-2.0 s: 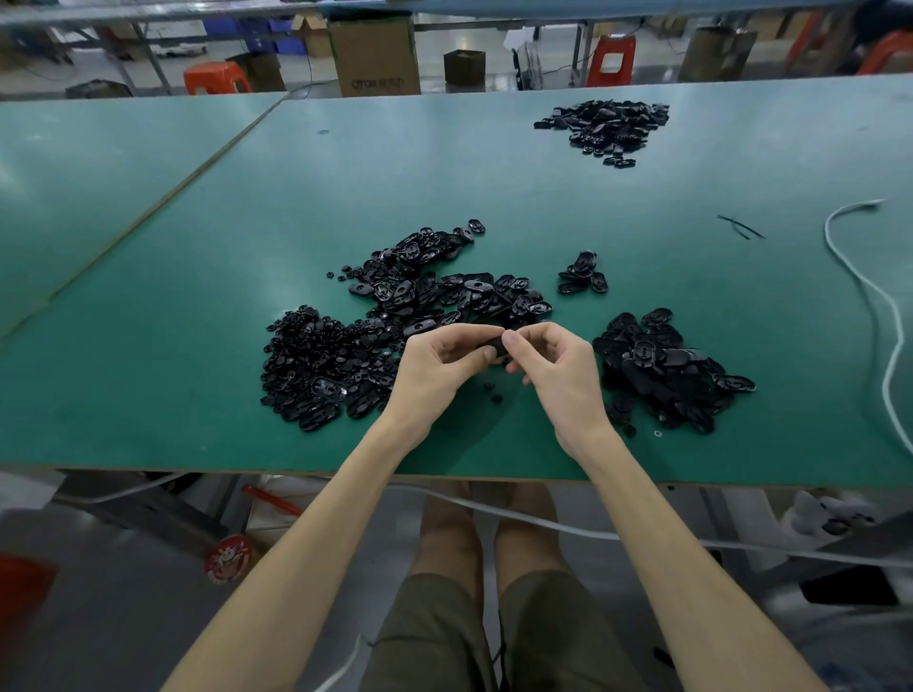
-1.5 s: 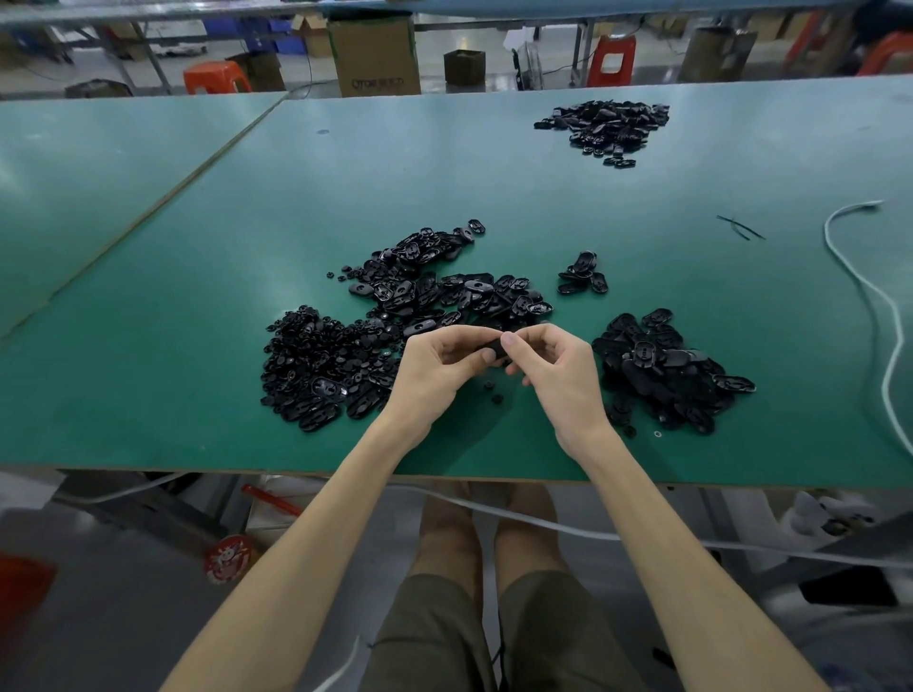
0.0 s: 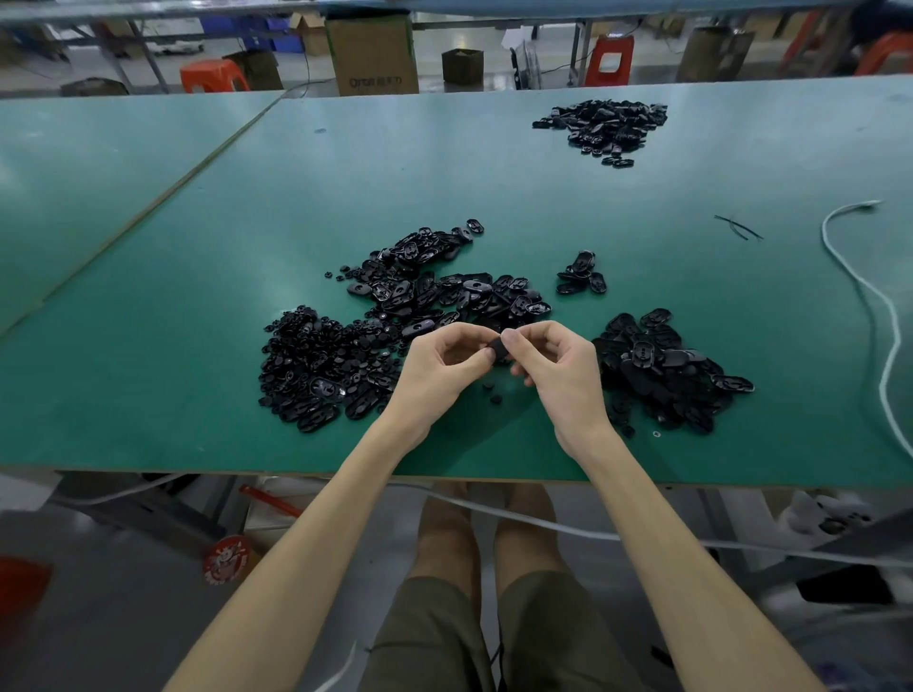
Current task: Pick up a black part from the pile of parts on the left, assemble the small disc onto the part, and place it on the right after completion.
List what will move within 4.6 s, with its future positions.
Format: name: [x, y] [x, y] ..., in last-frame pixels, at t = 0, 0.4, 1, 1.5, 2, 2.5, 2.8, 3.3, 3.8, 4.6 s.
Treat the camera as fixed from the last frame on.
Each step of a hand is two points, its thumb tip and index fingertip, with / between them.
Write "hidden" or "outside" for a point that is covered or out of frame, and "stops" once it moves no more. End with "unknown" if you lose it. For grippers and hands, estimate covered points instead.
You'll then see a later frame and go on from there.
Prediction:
black oval plastic part: [498, 348] [500, 347] [502, 348] [597, 312] [651, 347] stops
black oval plastic part: hidden hidden hidden hidden hidden hidden hidden [518, 318] [501, 338] [501, 339]
left hand: [488, 356]/[497, 344] [493, 357]/[499, 346] [495, 356]/[495, 361] [591, 319]/[575, 325] [650, 323]/[635, 332] [485, 322]/[480, 311] [490, 340]/[479, 323] [504, 322]/[511, 314] [397, 331]/[398, 325] [434, 329]/[438, 327]
right hand: [507, 333]/[509, 341] [508, 333]/[510, 341] [511, 333]/[511, 338] [531, 343]/[527, 335] [545, 346]/[534, 335] [528, 345]/[518, 335] [526, 346]/[517, 336] [532, 319]/[510, 339] [517, 340]/[514, 333] [519, 340]/[514, 333]

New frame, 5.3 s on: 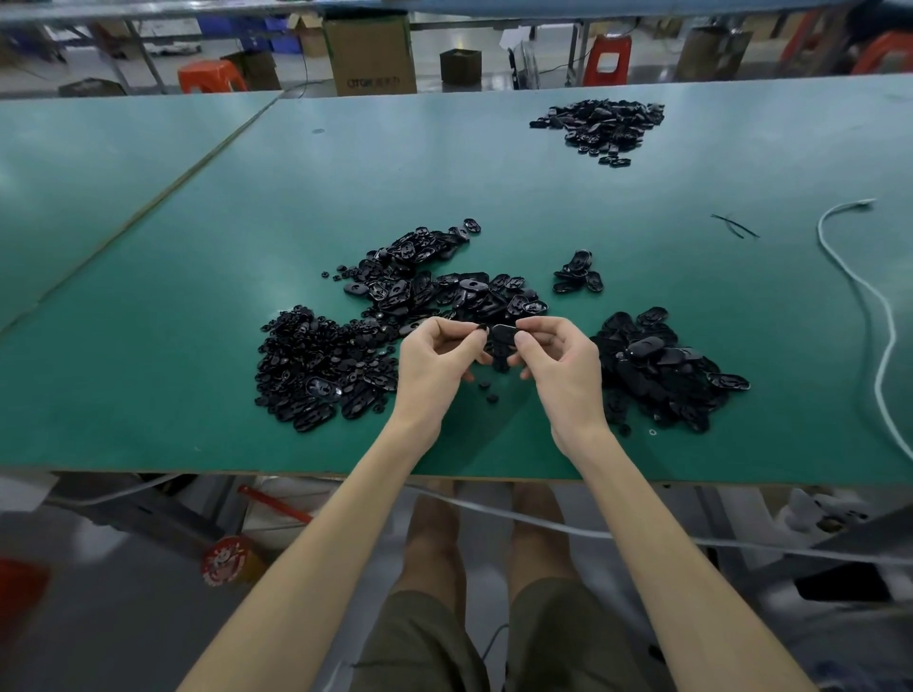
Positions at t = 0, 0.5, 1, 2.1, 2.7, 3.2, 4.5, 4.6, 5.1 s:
left hand: [479, 337]/[473, 340] [485, 336]/[485, 324] [481, 333]/[483, 325] [486, 339]/[484, 336] [486, 336]/[484, 340] [488, 339]/[486, 343] [494, 341]/[490, 345] [494, 341]/[488, 343] [489, 338]/[488, 319]
right hand: [523, 337]/[521, 325] [519, 338]/[518, 328] [519, 340]/[517, 329] [495, 348]/[502, 330] [497, 347]/[507, 331] [505, 344]/[507, 329] stops

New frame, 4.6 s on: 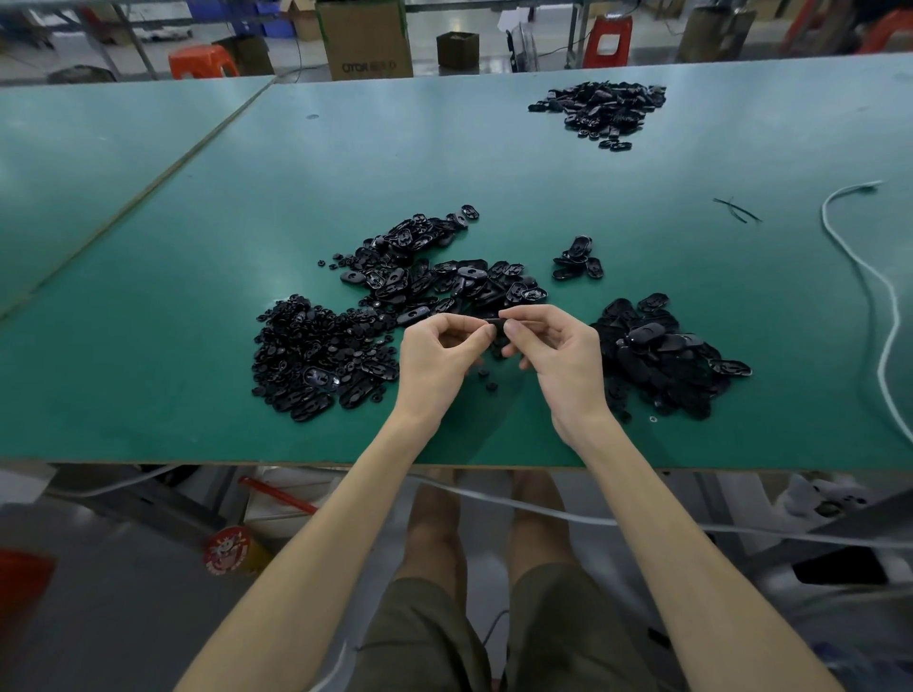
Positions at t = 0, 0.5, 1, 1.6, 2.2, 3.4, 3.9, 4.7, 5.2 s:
black oval plastic part: [498, 324] [487, 322] [492, 317] [499, 323] [492, 324] [494, 325] [645, 298] hidden hidden
left hand: [492, 329]/[486, 332] [487, 326]/[486, 306] [487, 324]/[488, 309] [494, 335]/[499, 314] [484, 334]/[495, 311] [488, 338]/[497, 316] [623, 305]/[636, 293] [506, 290]/[507, 270] [497, 295]/[498, 290]
right hand: [508, 330]/[504, 318] [502, 332]/[502, 318] [490, 337]/[504, 335] [509, 322]/[507, 322] [502, 329]/[501, 327] [508, 328]/[506, 329] [528, 345]/[520, 337] [526, 327]/[519, 317] [528, 328]/[521, 316]

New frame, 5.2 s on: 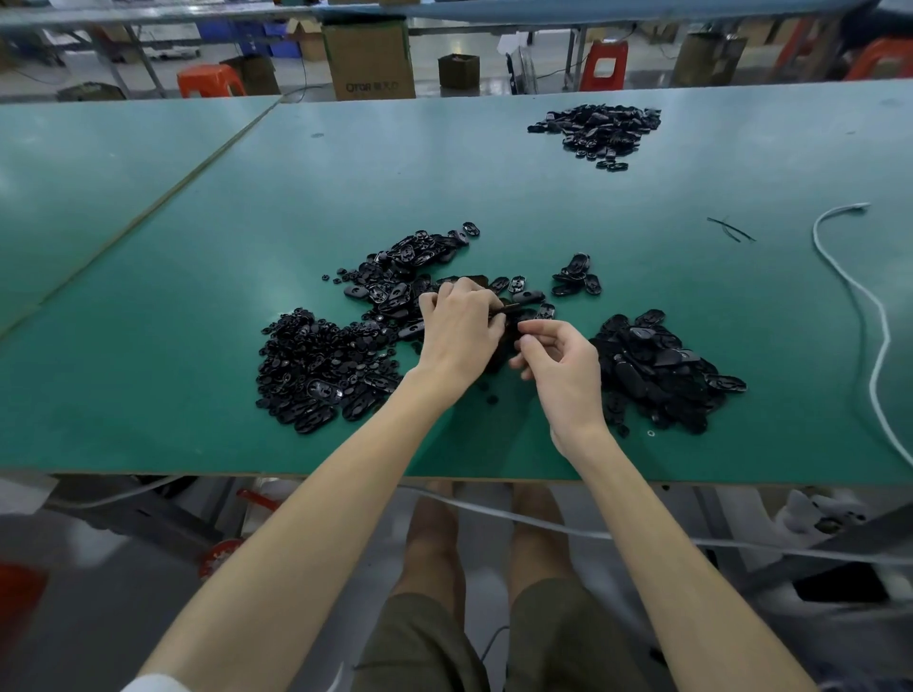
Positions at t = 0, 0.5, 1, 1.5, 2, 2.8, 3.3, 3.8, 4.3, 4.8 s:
black oval plastic part: [508, 307] [514, 309] [516, 323] [516, 326] [509, 332] stops
left hand: [498, 309]/[498, 305] [502, 316]/[496, 314] [502, 333]/[501, 323] [439, 309]/[451, 302] [387, 326]/[388, 328] [393, 335]/[385, 323] [497, 344]/[492, 338] [491, 342]/[489, 331] [498, 351]/[497, 341] [498, 353]/[498, 348]
right hand: [528, 343]/[521, 330] [532, 330]/[537, 321] [536, 323]/[534, 328] [532, 328]/[531, 333] [525, 332]/[526, 333] [525, 333]/[523, 335] [524, 331]/[524, 334] [521, 329]/[519, 332] [517, 333]/[516, 333] [516, 336]/[515, 335]

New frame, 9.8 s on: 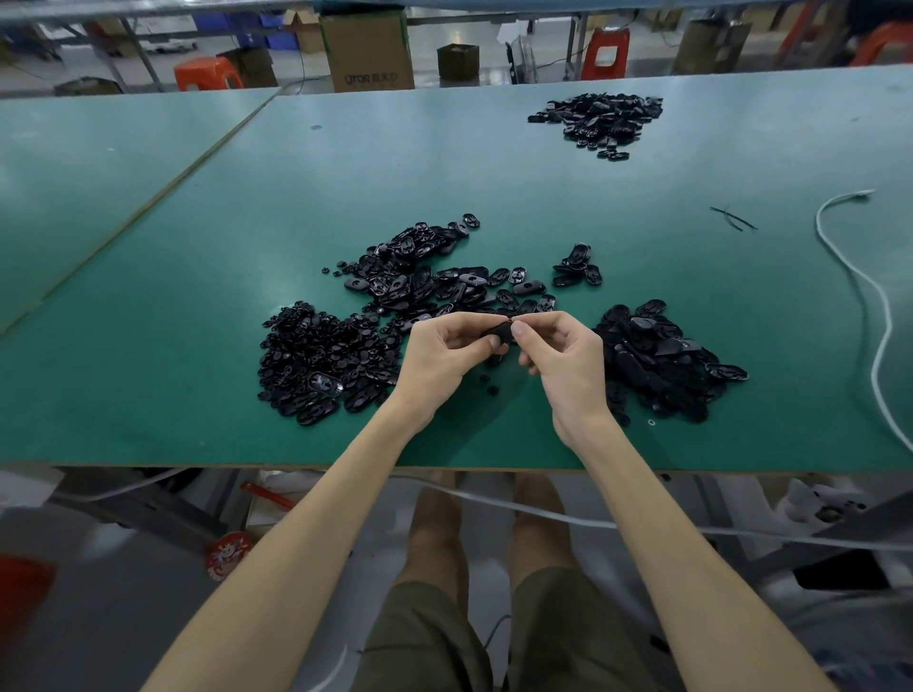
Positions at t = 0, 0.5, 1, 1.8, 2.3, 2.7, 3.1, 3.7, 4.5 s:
black oval plastic part: [501, 332] [510, 316] [649, 322] [632, 340] stops
black oval plastic part: hidden hidden hidden [509, 327] [495, 333] [496, 333] [494, 334] [491, 333] [499, 336]
small black disc: hidden hidden hidden hidden hidden hidden hidden [468, 320] [496, 336]
left hand: [493, 345]/[495, 326] [498, 326]/[508, 310] [635, 319]/[647, 308] [464, 301]/[466, 300] [389, 309]/[393, 300] [373, 317]/[378, 318] [370, 301]/[371, 306] [463, 330]/[457, 322] [489, 345]/[491, 340]
right hand: [515, 327]/[516, 326] [527, 318]/[523, 318] [568, 328]/[543, 318] [528, 328]/[526, 319] [513, 331]/[511, 329] [514, 334]/[507, 323] [514, 334]/[508, 327] [509, 330]/[505, 325] [507, 334]/[500, 329]

